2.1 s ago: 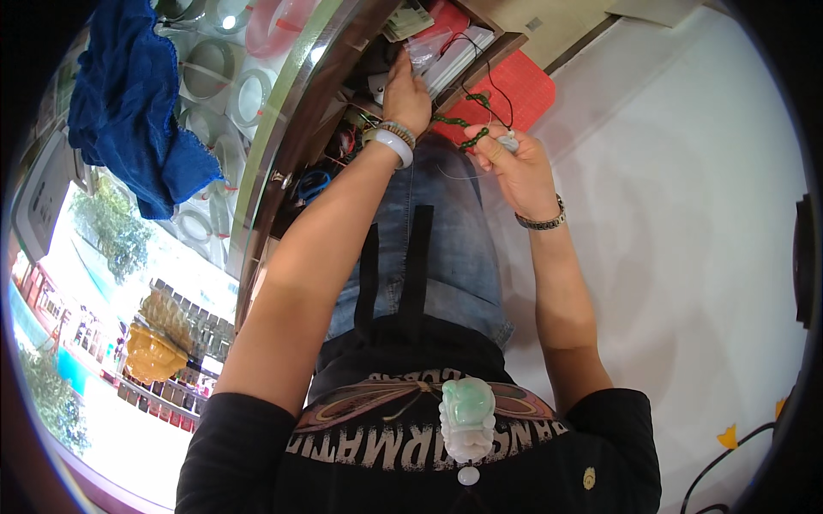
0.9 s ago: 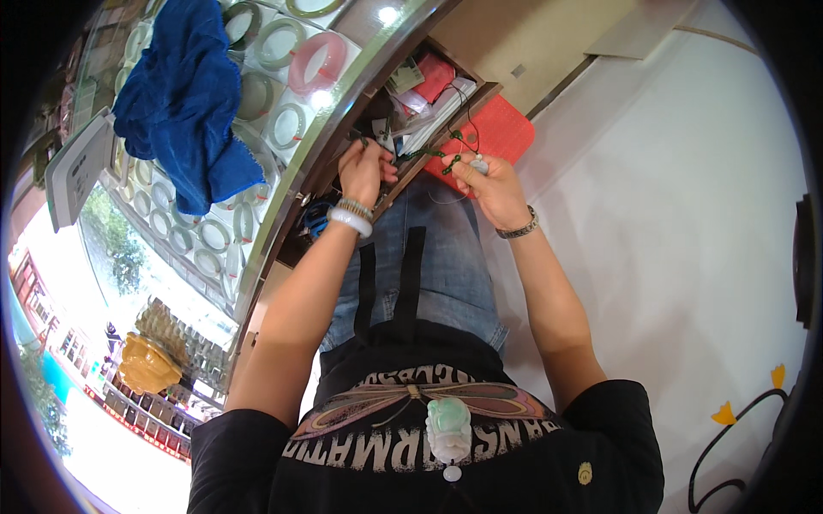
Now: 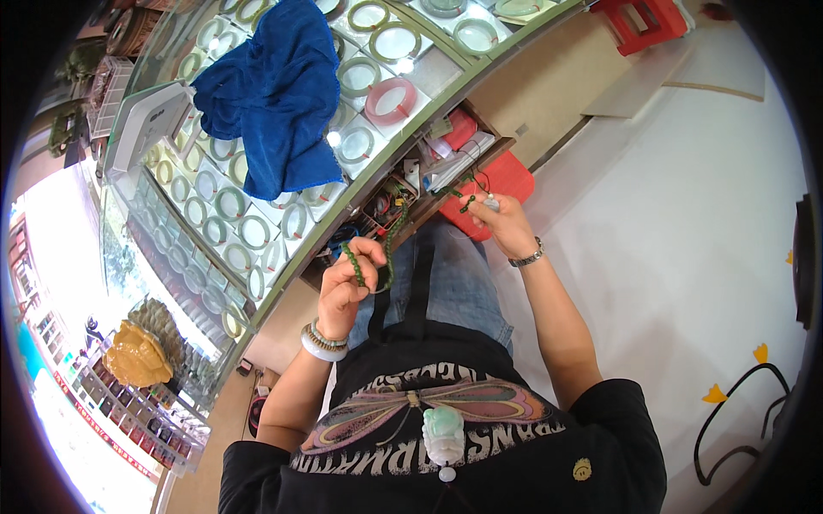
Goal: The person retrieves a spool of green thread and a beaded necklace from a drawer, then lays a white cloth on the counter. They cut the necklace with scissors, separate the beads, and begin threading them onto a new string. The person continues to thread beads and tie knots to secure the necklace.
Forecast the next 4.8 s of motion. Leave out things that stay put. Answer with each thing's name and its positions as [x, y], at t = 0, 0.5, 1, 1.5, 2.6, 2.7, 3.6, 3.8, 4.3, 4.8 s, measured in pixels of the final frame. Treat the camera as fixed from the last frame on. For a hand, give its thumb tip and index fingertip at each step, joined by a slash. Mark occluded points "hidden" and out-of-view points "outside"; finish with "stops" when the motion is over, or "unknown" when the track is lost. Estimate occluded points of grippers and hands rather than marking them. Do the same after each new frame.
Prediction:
green bead necklace: [390, 240] [457, 205] [467, 213] [484, 182] [256, 81] [256, 80] [243, 95] stops
jade pendant on black cord: [491, 203] [490, 217] [501, 222] [524, 198] [312, 60] [326, 48] [435, 151] [414, 176] [386, 210] [356, 222]
left hand: [360, 290]/[368, 287] [402, 168]/[404, 167] [400, 168]/[406, 171] [371, 237]/[380, 245] [226, 100]/[237, 89] [229, 102]/[242, 90] [270, 153]/[264, 127] [349, 223]/[324, 183] [393, 245]/[361, 204] [348, 211]/[356, 209]
right hand: [470, 203]/[461, 202] [469, 216]/[465, 216] [482, 221]/[480, 225] [498, 202]/[488, 197] [288, 81]/[290, 80] [300, 70]/[304, 68] [464, 86]/[393, 124] [449, 107]/[371, 142] [408, 137]/[347, 173] [366, 161]/[329, 180]

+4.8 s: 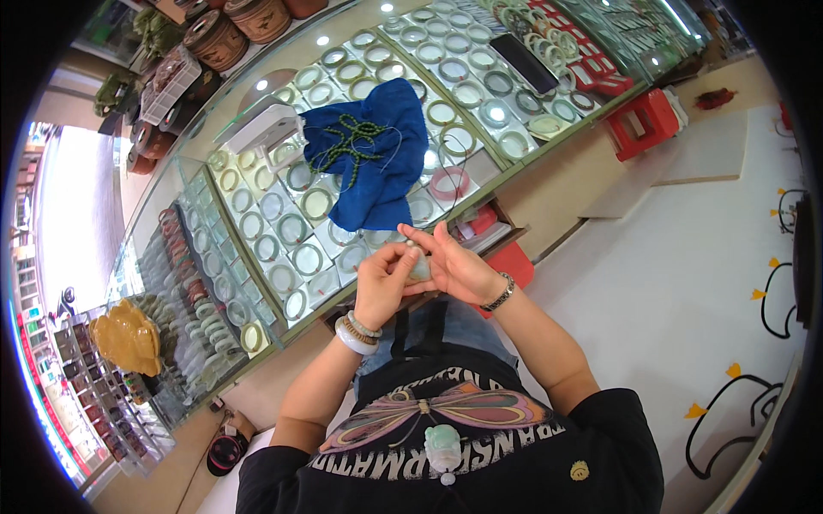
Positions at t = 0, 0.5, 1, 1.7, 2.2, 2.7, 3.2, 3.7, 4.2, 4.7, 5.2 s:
jade pendant on black cord: [418, 265] [216, 280] [198, 301] [201, 304] [200, 304] [192, 314] [192, 315] [191, 315] [200, 309] [193, 314] [193, 315]
left hand: [414, 254]/[418, 256] [191, 286]/[204, 259] [171, 328]/[186, 290] [177, 331]/[188, 294] [176, 331]/[188, 294] [169, 332]/[184, 303] stops
right hand: [443, 218]/[399, 230] [445, 232]/[407, 261] [433, 228]/[411, 254] [433, 224]/[424, 249] [439, 231]/[429, 255] [495, 259]/[493, 252] [478, 248]/[475, 253] [471, 242]/[479, 226] [475, 244]/[478, 229] [481, 235]/[482, 236] [484, 249]/[483, 245]

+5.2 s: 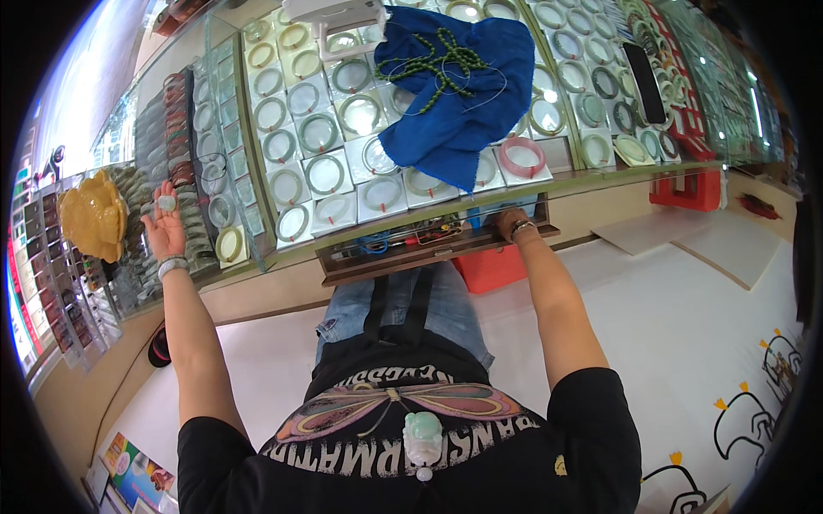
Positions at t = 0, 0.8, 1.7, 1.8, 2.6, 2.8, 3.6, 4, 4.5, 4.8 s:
jade pendant on black cord: [171, 200] [170, 201] [167, 204] [168, 204] [172, 201] [170, 200] [188, 224] [289, 239] [456, 284] [470, 283]
blue-handled scissors: [373, 243] [373, 243] hidden hidden [440, 277] [561, 257] [587, 93] stops
right hand: [504, 226]/[503, 221] [459, 239]/[462, 230] [381, 240]/[379, 234] [378, 238]/[376, 230] [458, 286]/[453, 274] [556, 262]/[546, 239] [520, 222]/[513, 217] [469, 215]/[468, 204] [483, 256]/[465, 252] [489, 274]/[463, 257]

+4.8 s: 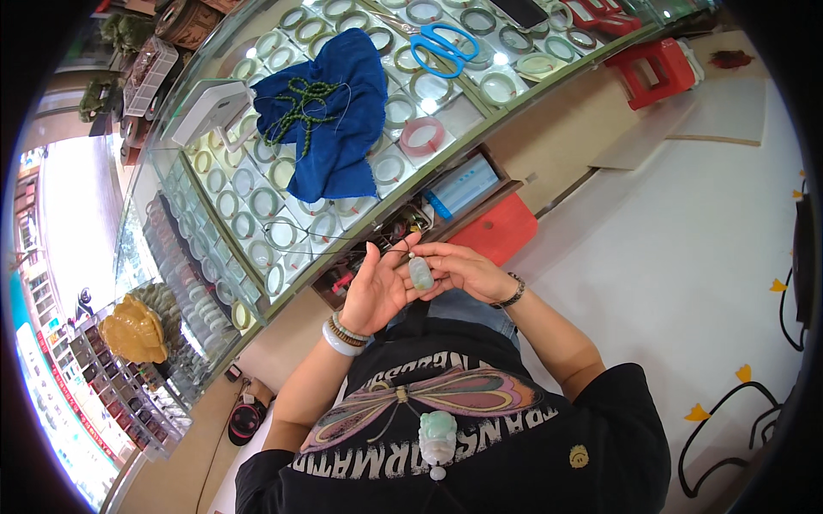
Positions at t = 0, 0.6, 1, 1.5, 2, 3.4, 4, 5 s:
jade pendant on black cord: [420, 272] [406, 269] [403, 262] [409, 275] [394, 274] [666, 29] [671, 49] hidden
left hand: [366, 238]/[421, 235] [348, 236]/[407, 232] [381, 246]/[410, 238] [310, 235]/[331, 227] [165, 211]/[181, 193] unknown
right hand: [434, 257]/[410, 252] [411, 282]/[392, 254] [402, 267]/[394, 258] [412, 278]/[405, 278] [404, 272]/[390, 266] unknown

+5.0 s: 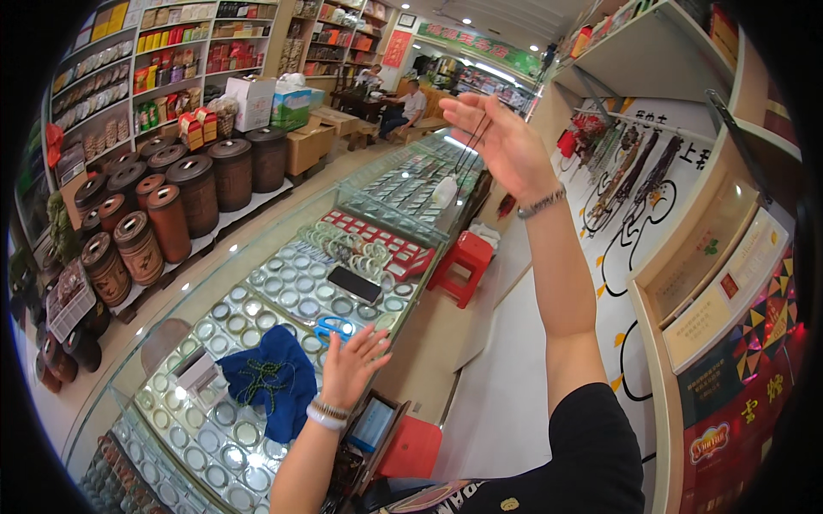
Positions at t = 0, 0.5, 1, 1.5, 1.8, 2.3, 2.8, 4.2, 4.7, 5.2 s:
jade pendant on black cord: [445, 191] [523, 129] [520, 117] [526, 131] [502, 139] [398, 321] [383, 430] [381, 442] [376, 442] [364, 456]
left hand: [332, 333]/[374, 327] [359, 408]/[359, 404] [350, 403]/[357, 403] [348, 402]/[356, 402] [347, 403]/[355, 403] [339, 389]/[348, 381] [338, 402]/[391, 405] [336, 421]/[384, 419] [333, 426]/[372, 419] [373, 462]/[370, 444]
right hand: [494, 95]/[460, 98] [569, 29]/[543, 25] [569, 28]/[546, 23] [566, 33]/[543, 27] [556, 43]/[529, 38] [444, 245]/[412, 272] [389, 347]/[365, 360] [374, 424]/[372, 429] [372, 430]/[373, 435] [366, 445]/[363, 448]

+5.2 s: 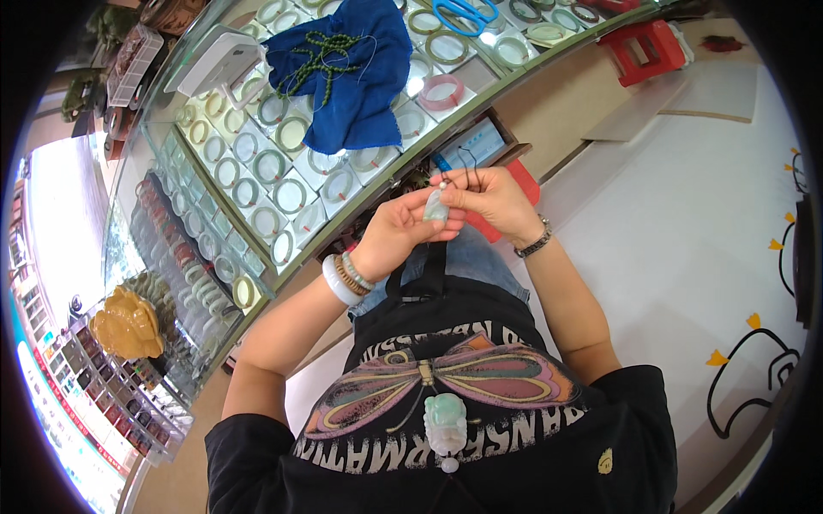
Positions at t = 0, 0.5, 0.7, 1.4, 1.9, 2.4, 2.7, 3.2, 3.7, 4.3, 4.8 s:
jade pendant on black cord: [436, 206] [428, 213] [430, 209] [462, 166] hidden hidden hidden hidden hidden hidden hidden
wooden drawer: [431, 180] [431, 180] [431, 180] [431, 180] [431, 180] [430, 193] [424, 210] [418, 208] [419, 207] [399, 191] [399, 191]
left hand: [442, 221]/[453, 190] [437, 231]/[434, 186] [437, 229]/[438, 186] [455, 168]/[456, 168] [450, 178]/[442, 173] [408, 224]/[409, 224] [373, 280]/[376, 275] [383, 280]/[386, 282] [386, 276]/[391, 279] [385, 270]/[387, 268] [375, 260]/[376, 256]
right hand: [445, 191]/[440, 192] [430, 188]/[424, 192] [436, 187]/[432, 195] [509, 113]/[503, 121] [487, 139]/[487, 138] [494, 159]/[492, 146] [472, 172]/[480, 172] [467, 164]/[474, 160] [473, 153]/[479, 151] [528, 178]/[530, 172] [517, 190]/[521, 189]

